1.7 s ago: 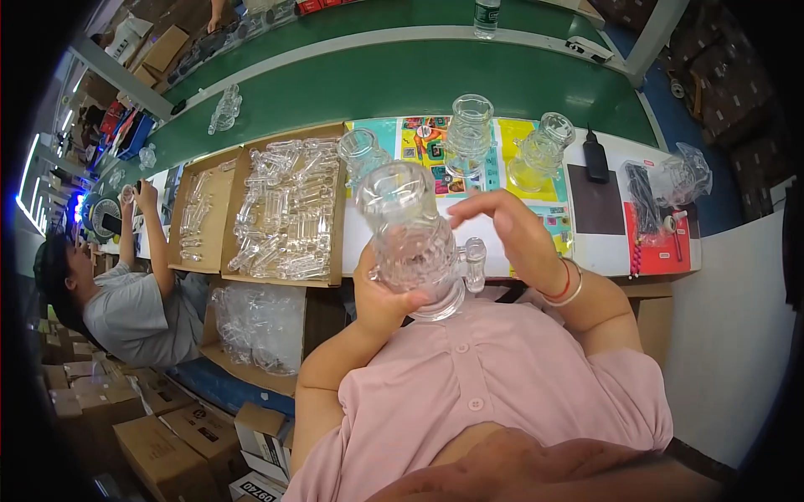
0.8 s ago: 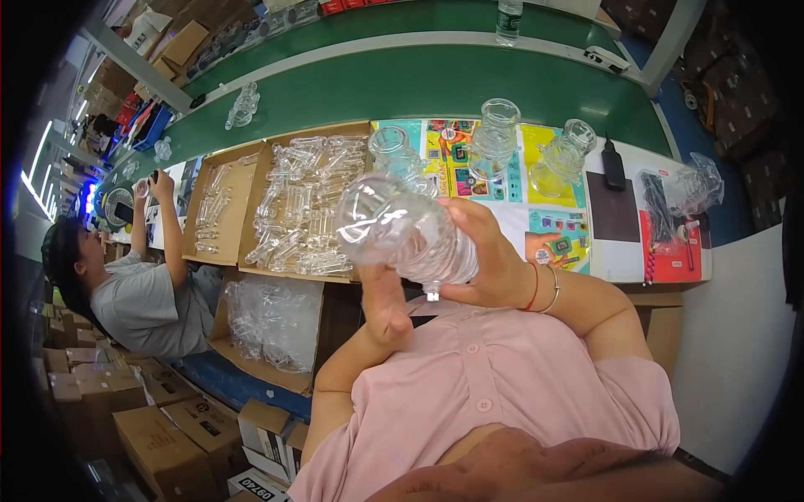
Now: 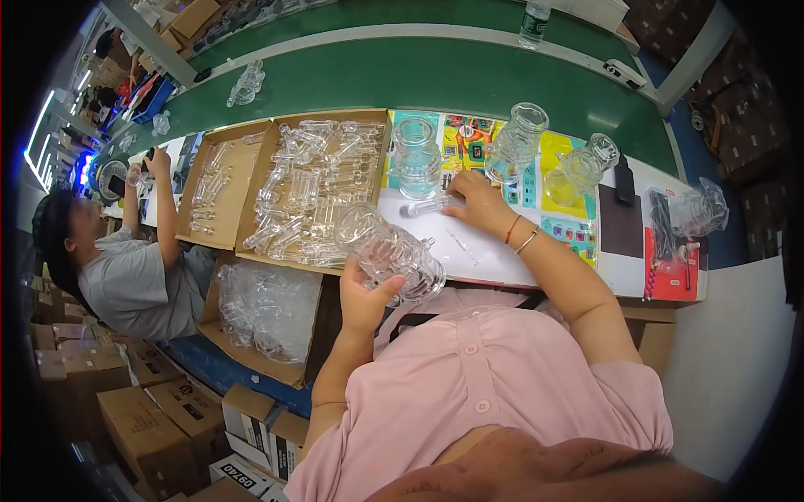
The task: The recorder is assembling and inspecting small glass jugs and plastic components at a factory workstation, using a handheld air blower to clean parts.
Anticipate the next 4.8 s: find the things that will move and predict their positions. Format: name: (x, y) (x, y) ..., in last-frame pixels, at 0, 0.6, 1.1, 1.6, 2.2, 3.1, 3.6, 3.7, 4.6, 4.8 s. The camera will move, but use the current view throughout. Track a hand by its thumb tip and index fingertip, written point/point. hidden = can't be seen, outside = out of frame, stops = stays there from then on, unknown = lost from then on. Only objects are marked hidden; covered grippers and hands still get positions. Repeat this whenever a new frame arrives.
clear glass jug: (391, 255) (425, 242) (442, 249) (487, 324) (478, 247) (447, 250) (471, 126) (406, 49) (389, 66) (389, 66)
small clear glass tube: (427, 206) (492, 248) (502, 266) (519, 268) (541, 270) (513, 258) (532, 189) (485, 97) (410, 72) (410, 72)
left hand: (401, 276)/(376, 239) (438, 278)/(414, 225) (458, 284)/(438, 230) (502, 348)/(509, 272) (492, 275)/(494, 222) (479, 292)/(466, 221) (476, 223)/(449, 151) (415, 144)/(386, 86) (376, 106)/(363, 87) (288, 138)/(277, 129)
right hand: (451, 211)/(452, 190) (500, 246)/(486, 219) (507, 274)/(496, 238) (547, 329)/(484, 291) (559, 201)/(510, 190) (519, 276)/(505, 221) (545, 249)/(549, 201) (536, 257)/(538, 218) (550, 276)/(551, 265) (552, 273)/(553, 262)

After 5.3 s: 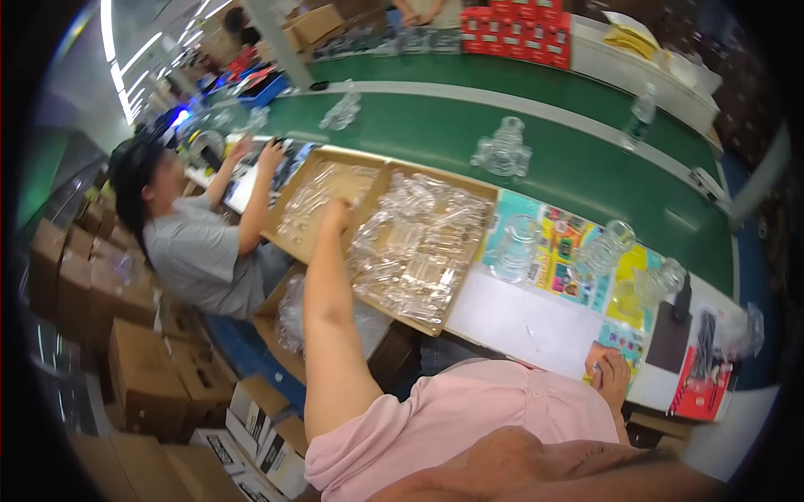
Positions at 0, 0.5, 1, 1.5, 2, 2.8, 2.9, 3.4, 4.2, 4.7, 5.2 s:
black squeeze bottle with nozzle: (681, 301) (681, 296) (685, 289) (691, 327) (651, 356) (640, 352) (640, 352) (633, 380) (630, 403) (605, 419) (616, 403)
small clear glass tube: hidden (317, 185) (507, 285) (590, 326) (594, 335) (593, 332) (593, 334) (584, 333) (577, 371) (579, 359) (574, 341)
left hand: (350, 208)/(349, 203) (317, 187)/(315, 182) (488, 299)/(484, 269) (563, 343)/(569, 318) (565, 355)/(576, 333) (559, 355)/(575, 339) (559, 354)/(575, 340) (556, 353)/(574, 339) (558, 372)/(565, 338) (560, 365)/(558, 336) (553, 357)/(555, 337)
right hand: (599, 371)/(603, 362) (675, 327)/(686, 320) (682, 295)/(688, 297) (716, 338)/(713, 316) (674, 370)/(675, 330) (659, 360)/(662, 330) (661, 358)/(662, 329) (631, 390)/(658, 361) (614, 428)/(656, 395) (587, 436)/(631, 428) (599, 424)/(642, 398)

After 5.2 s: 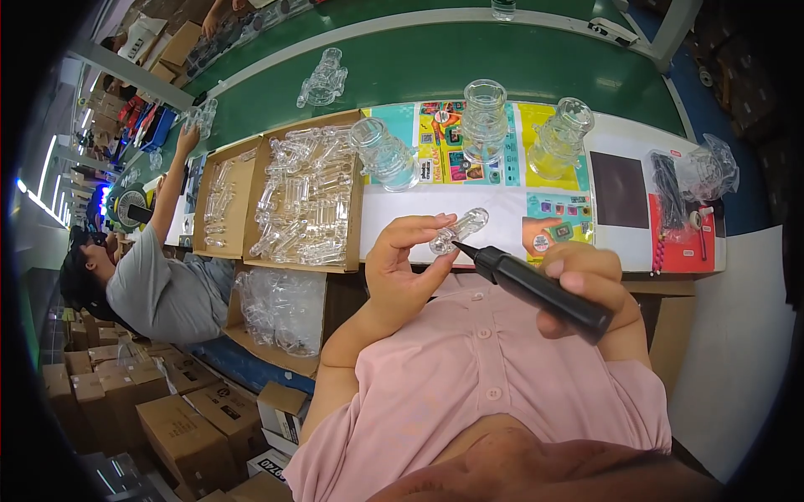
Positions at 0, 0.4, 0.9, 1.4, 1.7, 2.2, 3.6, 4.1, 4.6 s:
black squeeze bottle with nozzle: (540, 291) (580, 190) (585, 178) (571, 177) (572, 183) (560, 201) (563, 244) (544, 309) (552, 300)
small clear glass tube: (460, 231) (459, 213) (447, 149) (438, 161) stops
small clear glass tube: hidden hidden hidden (326, 253) (310, 236) (426, 220) (466, 219) (456, 230) (467, 259)
left hand: (452, 256)/(431, 235) (457, 213)/(442, 186) (463, 194)/(451, 170) (317, 252)/(309, 242) (309, 244)/(303, 236) (425, 249)/(397, 229) (449, 256)/(438, 241) (444, 253)/(437, 232) (455, 273)/(433, 239)
right hand: (526, 324)/(563, 280) (618, 182)/(593, 158) (619, 177)/(608, 160) (609, 173)/(596, 152) (612, 171)/(594, 158) (604, 191)/(568, 162) (571, 250)/(570, 197) (527, 317)/(563, 289) (540, 323)/(576, 278)

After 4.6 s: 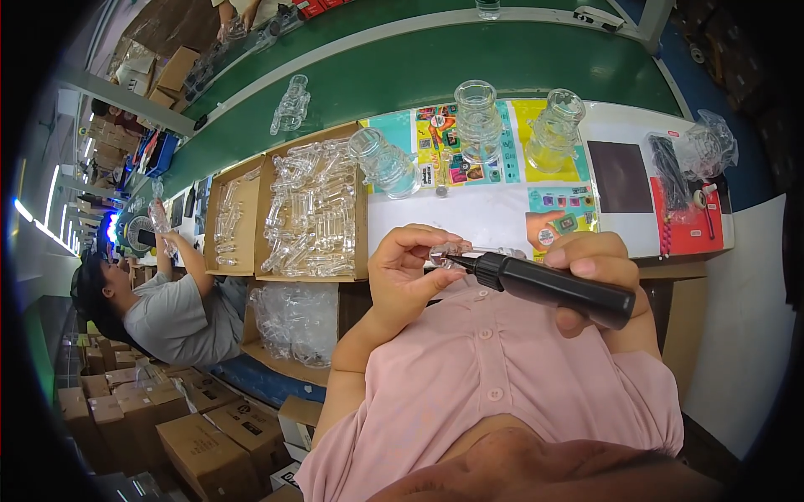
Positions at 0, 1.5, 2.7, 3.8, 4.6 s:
clear glass jug: (479, 120) (479, 120) (480, 121) (505, 202) (551, 345)
black squeeze bottle with nozzle: (550, 287) (630, 122) (621, 128) stops
small clear glass tube: (471, 256) (473, 233) (571, 216) (548, 234) (512, 226)
left hand: (461, 272)/(436, 239) (466, 240)/(453, 211) (484, 149)/(448, 122) (516, 269)/(483, 182) (508, 344)/(540, 302)
right hand: (546, 314)/(577, 265) (640, 134)/(644, 132) (591, 200)/(582, 179) (545, 241)/(555, 208) (584, 279)/(521, 279)

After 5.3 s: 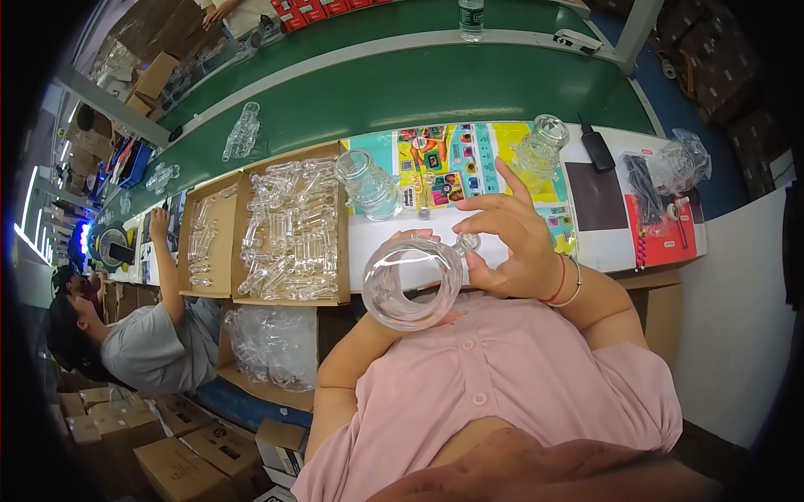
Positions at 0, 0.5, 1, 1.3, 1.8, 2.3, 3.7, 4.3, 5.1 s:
clear glass jug: (413, 280) (354, 254) (364, 261) (370, 254) (410, 247) (418, 256) (421, 239) (431, 227) (429, 92)
small clear glass tube: (422, 188) (422, 188) (422, 188) (433, 183) (482, 252) (483, 265) (479, 218) (481, 214) (459, 133)
small clear glass tube: (467, 242) (437, 266) (408, 288) (393, 299) (411, 305) (411, 308) hidden hidden hidden
left hand: (461, 324)/(416, 233) (359, 314)/(322, 248) (381, 289)/(352, 245) (393, 279)/(357, 240) (414, 281)/(394, 225) (430, 289)/(406, 229) (446, 282)/(411, 217) (417, 289)/(383, 215) (218, 266)/(211, 266)
right hand: (473, 251)/(469, 228) (414, 295)/(405, 231) (426, 181)/(443, 153) (431, 193)/(436, 162) (483, 235)/(454, 214) (489, 250)/(465, 221) (490, 229)/(477, 206) (485, 237)/(467, 215) (467, 148)/(470, 130)

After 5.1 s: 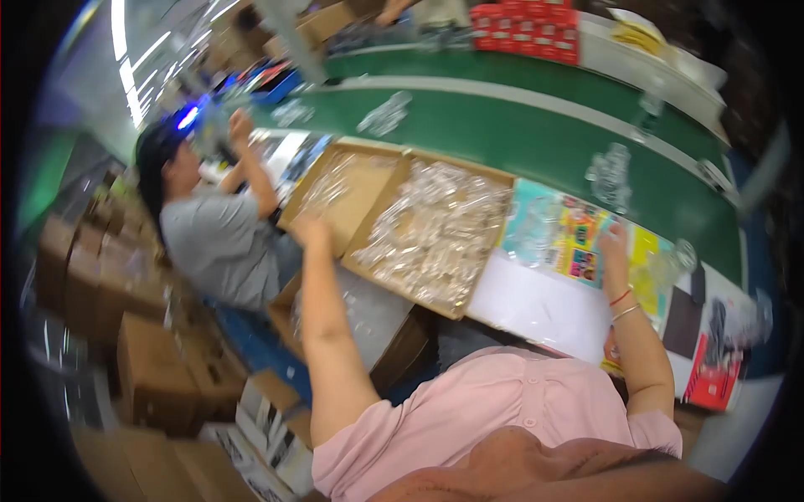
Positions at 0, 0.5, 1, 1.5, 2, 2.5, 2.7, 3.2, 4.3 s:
black squeeze bottle with nozzle: (697, 284) (697, 284) (694, 279) (692, 282) (733, 348) (720, 360) (714, 366) (678, 393) (668, 373)
small clear glass tube: (619, 226) (617, 192) stops
small clear glass tube: hidden hidden hidden hidden (377, 184) (501, 283) (514, 300) (575, 392) (610, 340)
left hand: (330, 217)/(321, 213) (334, 214)/(327, 207) (349, 212)/(347, 205) (333, 223)/(328, 212) (362, 200)/(360, 179) (475, 298)/(476, 269) (491, 314)/(490, 287) (546, 406)/(553, 381) (581, 366)/(591, 345)
right hand: (608, 236)/(615, 222) (679, 321)/(686, 310) (686, 287)/(703, 290) (689, 291)/(698, 296) (736, 365)/(736, 346) (733, 371)/(726, 357) (727, 373)/(720, 364) (714, 402)/(699, 382) (679, 384)/(687, 346)

